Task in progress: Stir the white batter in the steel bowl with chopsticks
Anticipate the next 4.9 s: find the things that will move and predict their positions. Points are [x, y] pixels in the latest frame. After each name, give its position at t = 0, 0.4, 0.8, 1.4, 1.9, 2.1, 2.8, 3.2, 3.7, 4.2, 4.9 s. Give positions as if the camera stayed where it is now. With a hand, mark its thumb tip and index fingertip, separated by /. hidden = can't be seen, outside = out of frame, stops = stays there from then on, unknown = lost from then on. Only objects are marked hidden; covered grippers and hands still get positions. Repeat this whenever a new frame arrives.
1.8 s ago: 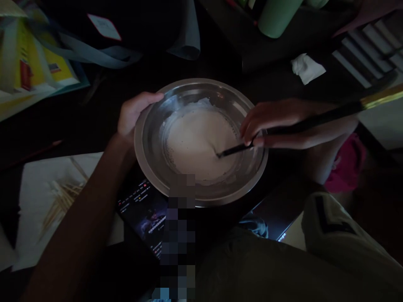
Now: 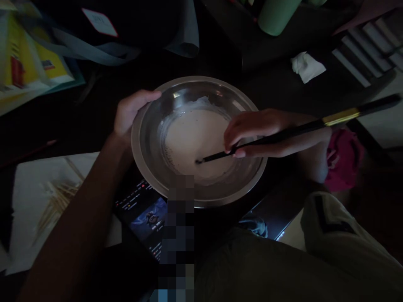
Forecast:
pair of black chopsticks with gold bands: [293, 132] [300, 126] [306, 119] [281, 132] [288, 125] [305, 128] [279, 131] [282, 132] [279, 129] [292, 120] [297, 134]
right hand: [242, 154]/[231, 153] [249, 147]/[239, 147] [250, 136]/[242, 138] [237, 139]/[229, 140] [239, 134]/[231, 135] [251, 149]/[240, 149] [233, 148]/[222, 144] [235, 145]/[225, 141] [234, 131]/[224, 129] [238, 129]/[229, 129] [245, 154]/[233, 151]

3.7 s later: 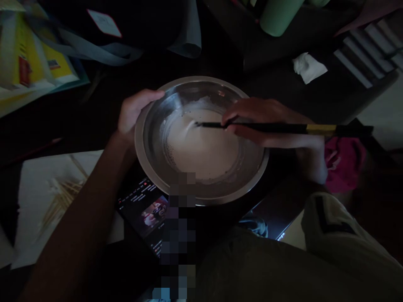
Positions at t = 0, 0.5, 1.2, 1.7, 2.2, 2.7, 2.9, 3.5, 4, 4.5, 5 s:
pair of black chopsticks with gold bands: [280, 128] [293, 120] [298, 134] [290, 139] [281, 137] [291, 127] [304, 131] [287, 140] [279, 134] [299, 120] [305, 125]
right hand: [236, 131]/[226, 128] [240, 128]/[231, 129] [246, 153]/[234, 150] [242, 155]/[229, 151] [238, 146]/[226, 142] [239, 135]/[229, 132] [250, 148]/[238, 149] [239, 151]/[225, 148] [238, 140]/[225, 134] [246, 134]/[234, 132] [249, 135]/[237, 133]

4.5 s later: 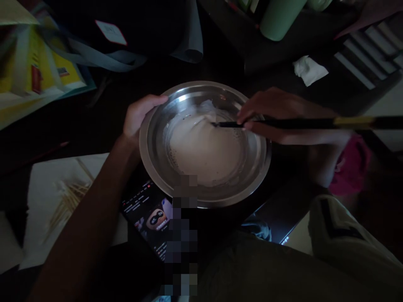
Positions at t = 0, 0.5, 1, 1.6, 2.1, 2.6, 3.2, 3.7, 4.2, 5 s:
pair of black chopsticks with gold bands: [300, 123] [307, 128] [311, 136] [284, 145] [273, 145] [294, 128] [311, 128] [313, 129] [309, 128] [301, 115]
left hand: [162, 100]/[179, 101] [164, 100]/[179, 103] [166, 94]/[173, 89] [165, 105]/[180, 97] [161, 100]/[178, 101] [161, 102]/[180, 99] [167, 99]/[179, 98] [166, 99]/[179, 97] [164, 100]/[180, 101] [162, 100]/[179, 104]
right hand: [248, 137]/[236, 135] [251, 138]/[239, 136] [254, 148]/[241, 147] [240, 156]/[225, 154] [238, 151]/[223, 146] [243, 141]/[229, 137] [258, 140]/[244, 139] [261, 141]/[248, 143] [255, 144]/[244, 145] [248, 128]/[240, 129]

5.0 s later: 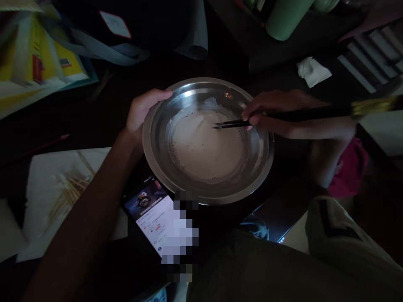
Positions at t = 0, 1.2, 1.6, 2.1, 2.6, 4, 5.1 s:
pair of black chopsticks with gold bands: [306, 114] [300, 142] [309, 138] [303, 136] [303, 144] [306, 140] [291, 133]
left hand: [166, 95]/[182, 100] [165, 95]/[181, 95] [165, 96]/[180, 99] [166, 95]/[184, 96] [164, 95]/[182, 96] [163, 95]/[179, 94] [165, 94]/[178, 92]
right hand: [252, 125]/[243, 127] [253, 159]/[238, 154] [259, 154]/[243, 150] [253, 158]/[239, 155] [254, 160]/[239, 155] [255, 160]/[240, 158] [242, 145]/[230, 142]

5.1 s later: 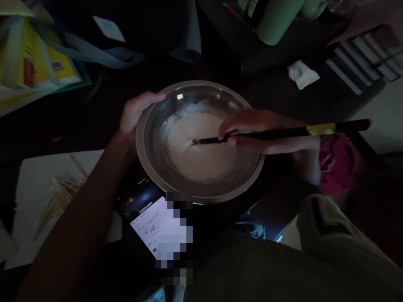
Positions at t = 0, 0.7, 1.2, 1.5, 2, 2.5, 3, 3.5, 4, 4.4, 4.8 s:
pair of black chopsticks with gold bands: [278, 133] [310, 130] [303, 131] [291, 125] [301, 120] [306, 118] [306, 116] [300, 126] [303, 129] [305, 128] [292, 128]
right hand: [233, 146]/[223, 143] [252, 148]/[241, 150] [251, 149]/[240, 151] [242, 134]/[230, 131] [247, 134]/[237, 134] [251, 135]/[242, 138] [251, 133]/[240, 136] [248, 141]/[236, 143] [248, 144]/[237, 145] [251, 143]/[242, 145] [242, 135]/[230, 132]

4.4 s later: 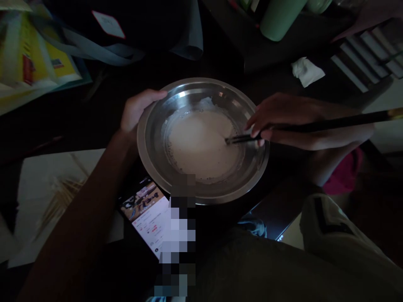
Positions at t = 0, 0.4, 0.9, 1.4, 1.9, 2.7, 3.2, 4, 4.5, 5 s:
pair of black chopsticks with gold bands: [313, 127] [299, 127] [307, 118] [313, 120] [315, 128] [307, 119] [311, 119] [310, 106] [310, 110] [298, 120]
right hand: [255, 142]/[245, 144] [246, 134]/[233, 130] [251, 132]/[245, 138] [254, 139]/[244, 144] [258, 144]/[249, 149] [250, 131]/[243, 137] [253, 138]/[247, 144] [250, 121]/[250, 131] [246, 127]/[252, 139] [239, 136]/[244, 149]

